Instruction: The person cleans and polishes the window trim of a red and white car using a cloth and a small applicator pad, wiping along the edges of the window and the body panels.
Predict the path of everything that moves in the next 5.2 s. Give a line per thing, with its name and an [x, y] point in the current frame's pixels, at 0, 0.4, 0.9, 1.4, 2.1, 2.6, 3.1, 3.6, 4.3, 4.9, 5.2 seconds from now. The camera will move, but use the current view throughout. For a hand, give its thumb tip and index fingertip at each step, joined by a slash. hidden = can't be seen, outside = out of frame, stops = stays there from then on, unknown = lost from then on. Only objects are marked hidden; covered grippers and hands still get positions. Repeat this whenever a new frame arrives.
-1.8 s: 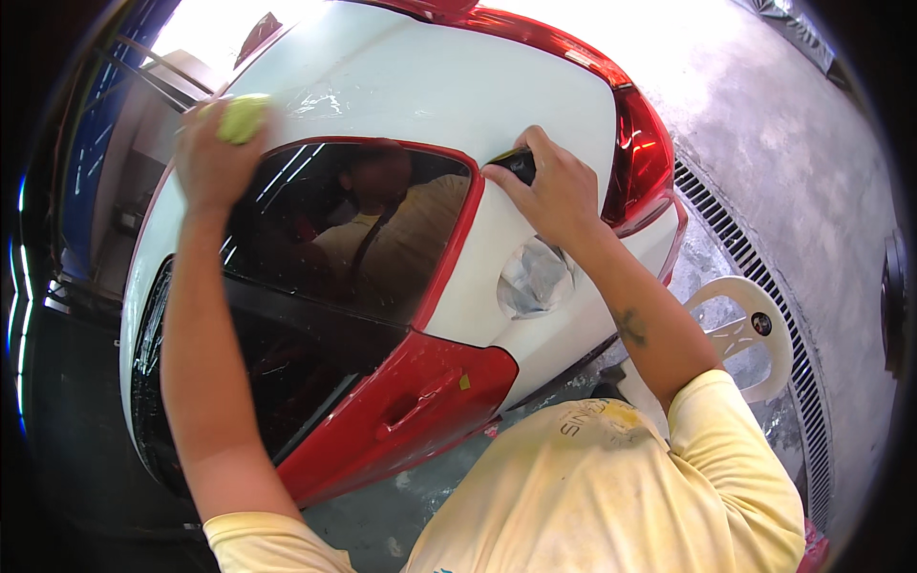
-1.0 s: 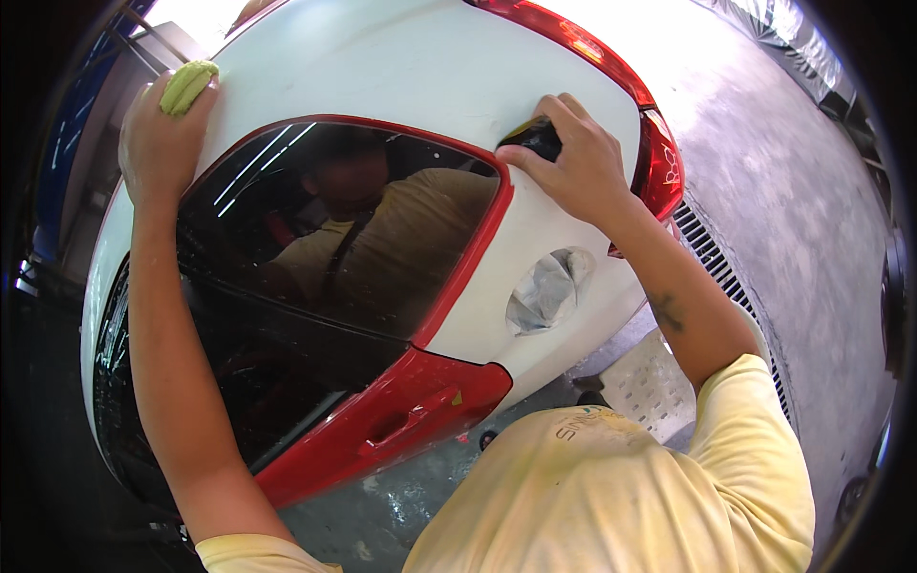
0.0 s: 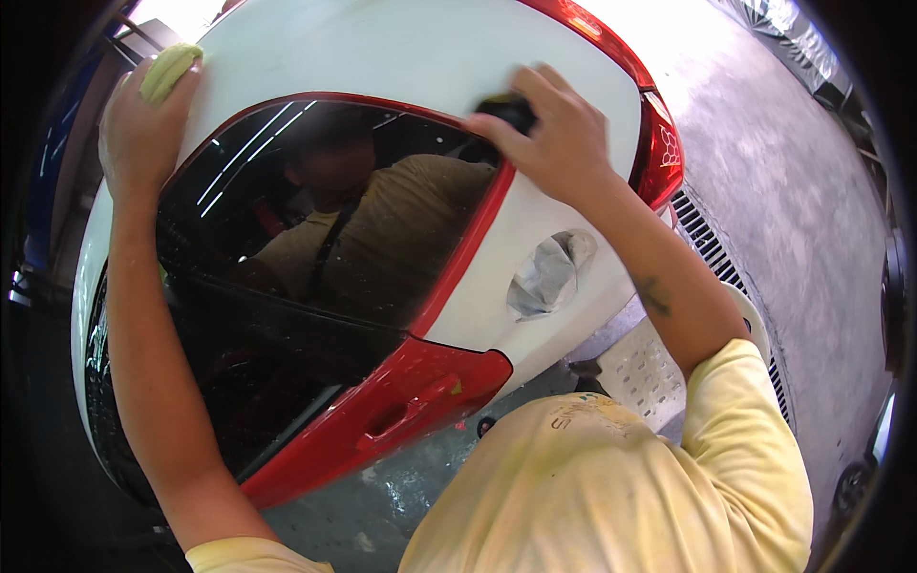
yellow-green cloth: [169, 72] [177, 66] [178, 66] [187, 61] [198, 68] [575, 130] [269, 35] [146, 93] [155, 79] [157, 74] [153, 80]
small black sanding pad: [506, 115] [543, 131] [461, 96] [358, 49] [638, 142] [718, 268] [658, 197] [532, 113] [453, 84] [532, 124] [505, 107]
left hand: [195, 62]/[171, 56] [196, 61]/[173, 55] [199, 61]/[168, 58] [205, 64]/[166, 51] [251, 56]/[213, 43] [608, 173]/[603, 166] [289, 34]/[257, 27] [170, 73]/[142, 85] [178, 62]/[151, 74] stops
right hand: [465, 119]/[504, 94] [493, 134]/[529, 105] [430, 109]/[469, 76] [333, 77]/[385, 30] [600, 154]/[637, 123] [726, 262]/[725, 226] [660, 186]/[647, 179] [505, 128]/[536, 96] [431, 99]/[475, 75] [484, 123]/[518, 102] [464, 115]/[500, 91]

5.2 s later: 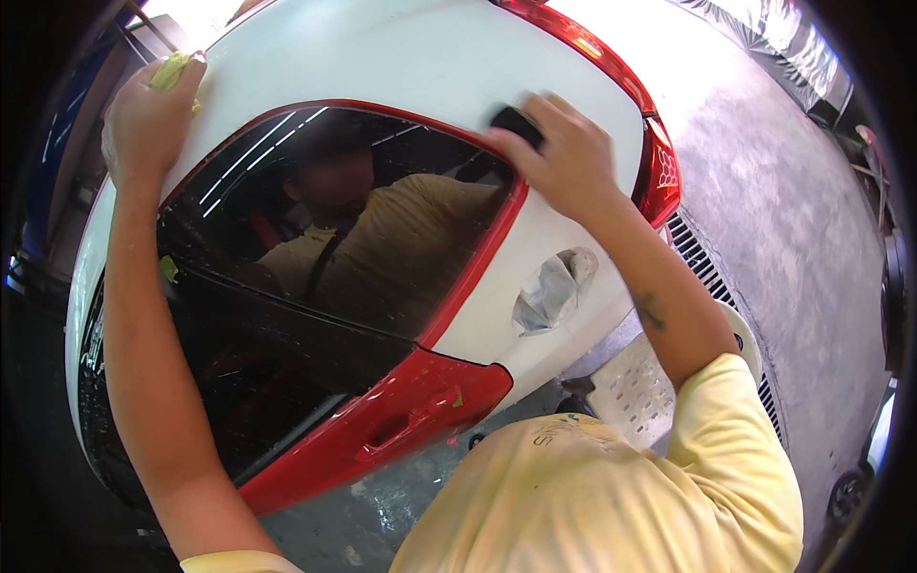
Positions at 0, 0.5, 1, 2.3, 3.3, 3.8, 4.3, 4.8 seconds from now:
yellow-green cloth: [172, 73] [171, 67] [171, 76] [185, 67] [202, 60] [203, 58] [208, 52] [212, 47]
small black sanding pad: [517, 129] [552, 165] [496, 80] [448, 98] [338, 70] [394, 82] [308, 76] [356, 63]
left hand: [198, 60]/[170, 65] [202, 56]/[166, 66] [199, 57]/[171, 67] [206, 57]/[180, 68] [212, 59]/[192, 71] [209, 58]/[186, 84] [215, 52]/[195, 61] [221, 50]/[193, 72]
right hand: [479, 135]/[512, 114] [514, 163]/[545, 146] [474, 97]/[511, 89] [407, 107]/[444, 84] [328, 93]/[368, 55] [340, 96]/[380, 69] [289, 97]/[332, 55] [305, 100]/[338, 53]

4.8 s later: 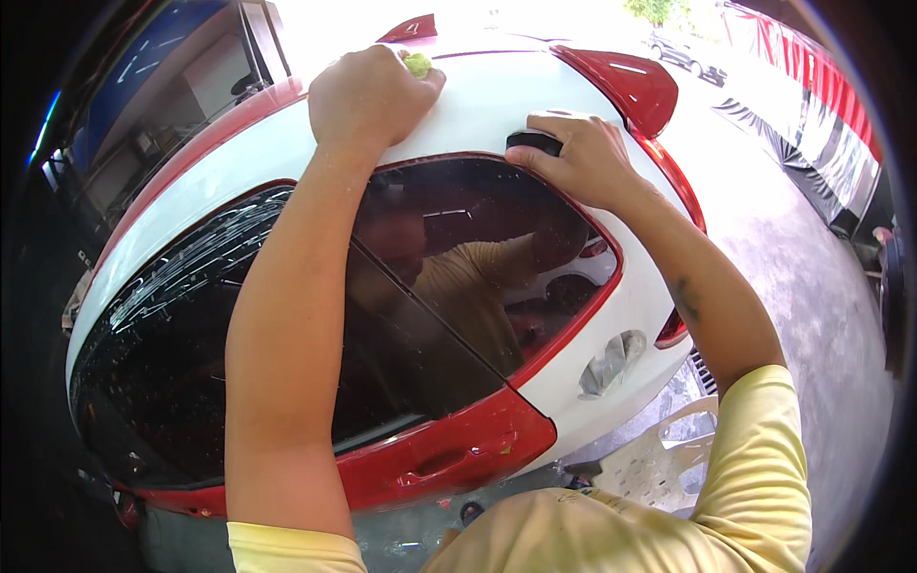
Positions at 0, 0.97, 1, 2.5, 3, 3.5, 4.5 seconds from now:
yellow-green cloth: [417, 66] [184, 160] [190, 157] [191, 152] [190, 156] [191, 152] [567, 156]
small black sanding pad: [534, 143] [392, 151] [410, 145] [391, 141] [342, 157] [344, 153] [727, 358]
left hand: [430, 74]/[384, 76] [200, 154]/[182, 153] [201, 153]/[184, 152] [207, 148]/[186, 149] [203, 148]/[181, 151] [207, 147]/[185, 148] [598, 175]/[585, 164]
right hand: [496, 155]/[514, 127] [367, 172]/[393, 137] [370, 169]/[396, 136] [355, 172]/[381, 136] [324, 178]/[351, 148] [318, 172]/[348, 132] [712, 360]/[731, 337]

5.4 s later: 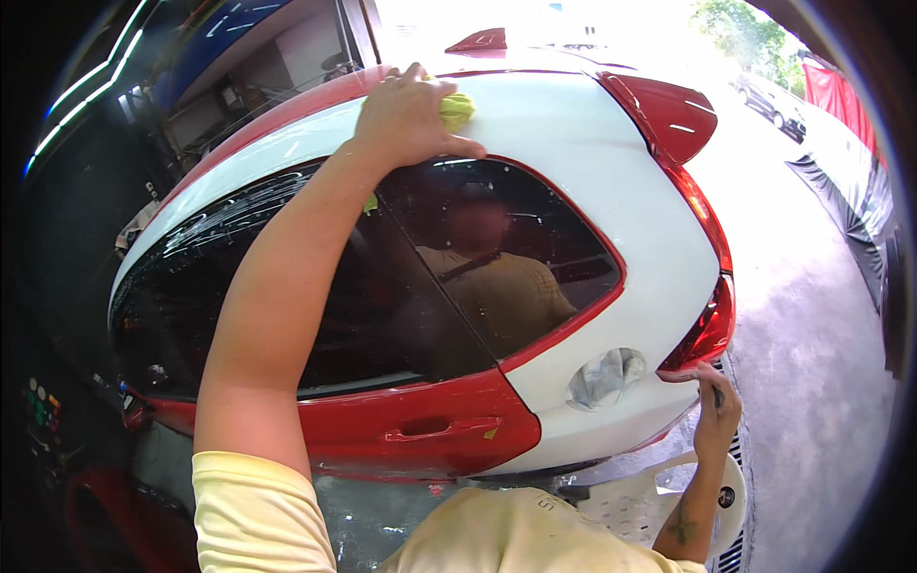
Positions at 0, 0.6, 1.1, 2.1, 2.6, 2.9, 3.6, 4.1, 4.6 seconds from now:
yellow-green cloth: [454, 110] [336, 110] [339, 109] [341, 109] [343, 107] [344, 109] [338, 109] [343, 107] [347, 108]
small black sanding pad: [716, 390] [569, 164] [547, 176] [533, 151] [543, 155] [562, 173] [573, 182] [474, 143] [495, 147]
left hand: [474, 155]/[447, 88] [372, 132]/[333, 94] [369, 125]/[328, 92] [373, 126]/[334, 92] [367, 120]/[331, 95] [368, 120]/[333, 94] [366, 120]/[331, 97] [366, 118]/[330, 91] [369, 120]/[338, 96]
right hand: [707, 378]/[702, 373] [551, 164]/[571, 164] [535, 171]/[548, 168] [508, 156]/[530, 142] [521, 155]/[544, 149] [532, 161]/[553, 155] [557, 176]/[579, 174] [467, 148]/[490, 130] [470, 152]/[492, 136]

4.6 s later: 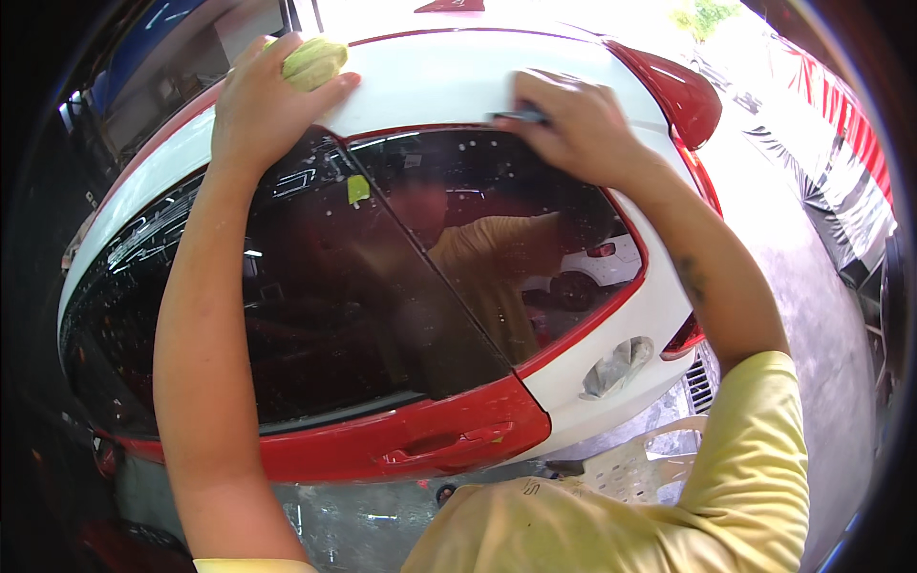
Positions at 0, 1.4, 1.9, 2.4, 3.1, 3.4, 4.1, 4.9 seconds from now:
yellow-green cloth: [314, 63] [320, 59] [322, 60] [330, 57] [315, 45] [314, 38] [313, 39] [254, 34]
small black sanding pad: [520, 116] [447, 119] [439, 108] [466, 113] [383, 124] [384, 124] [406, 115] [382, 108]
left hand: [345, 77]/[301, 49] [345, 69]/[306, 43] [348, 72]/[313, 45] [340, 68]/[309, 41] [325, 51]/[293, 27] [327, 51]/[290, 24] [312, 53]/[275, 25] [268, 24]/[234, 24]
right hand: [488, 121]/[515, 102] [442, 118]/[464, 98] [438, 120]/[458, 99] [427, 122]/[445, 102] [368, 128]/[385, 104] [360, 130]/[392, 108] [373, 126]/[399, 97] [339, 120]/[379, 98]

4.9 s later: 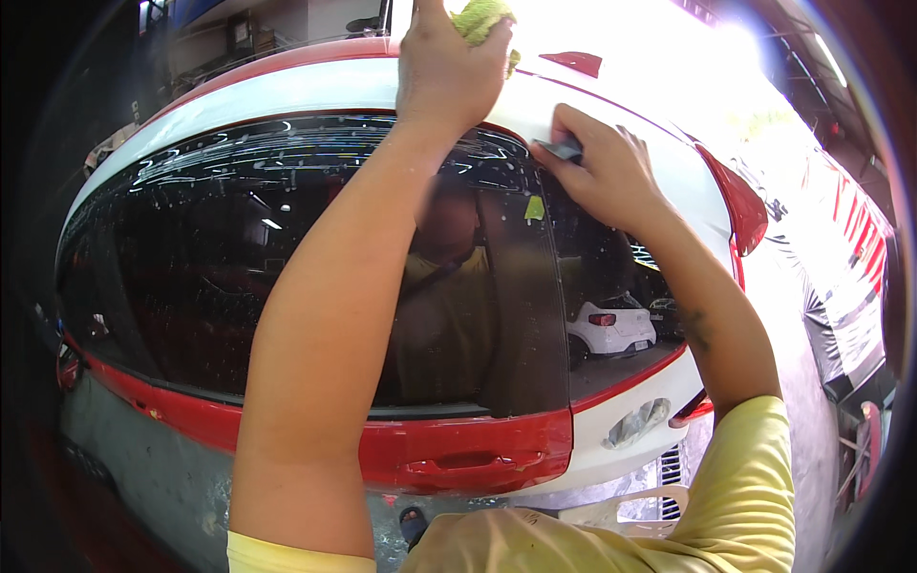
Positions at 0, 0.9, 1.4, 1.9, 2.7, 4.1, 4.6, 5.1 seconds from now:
yellow-green cloth: [483, 21] [481, 22] [478, 23] [606, 187] [403, 56] [414, 50] [423, 53] [434, 52]
small black sanding pad: [562, 149] [551, 136] [532, 86] [713, 442] [708, 422] [555, 148] [548, 139] [552, 126]
left hand: [505, 23]/outside [503, 24]/outside [508, 28]/outside [611, 196]/[598, 176] [424, 69]/[390, 45] [433, 58]/[400, 40] [438, 61]/[404, 42] [445, 63]/[410, 40]
right hand: [525, 141]/[557, 139] [513, 134]/[549, 132] [520, 95]/[549, 79] [696, 442]/[726, 426] [708, 419]/[716, 391] [542, 156]/[563, 135] [528, 140]/[551, 124] [516, 132]/[531, 111]

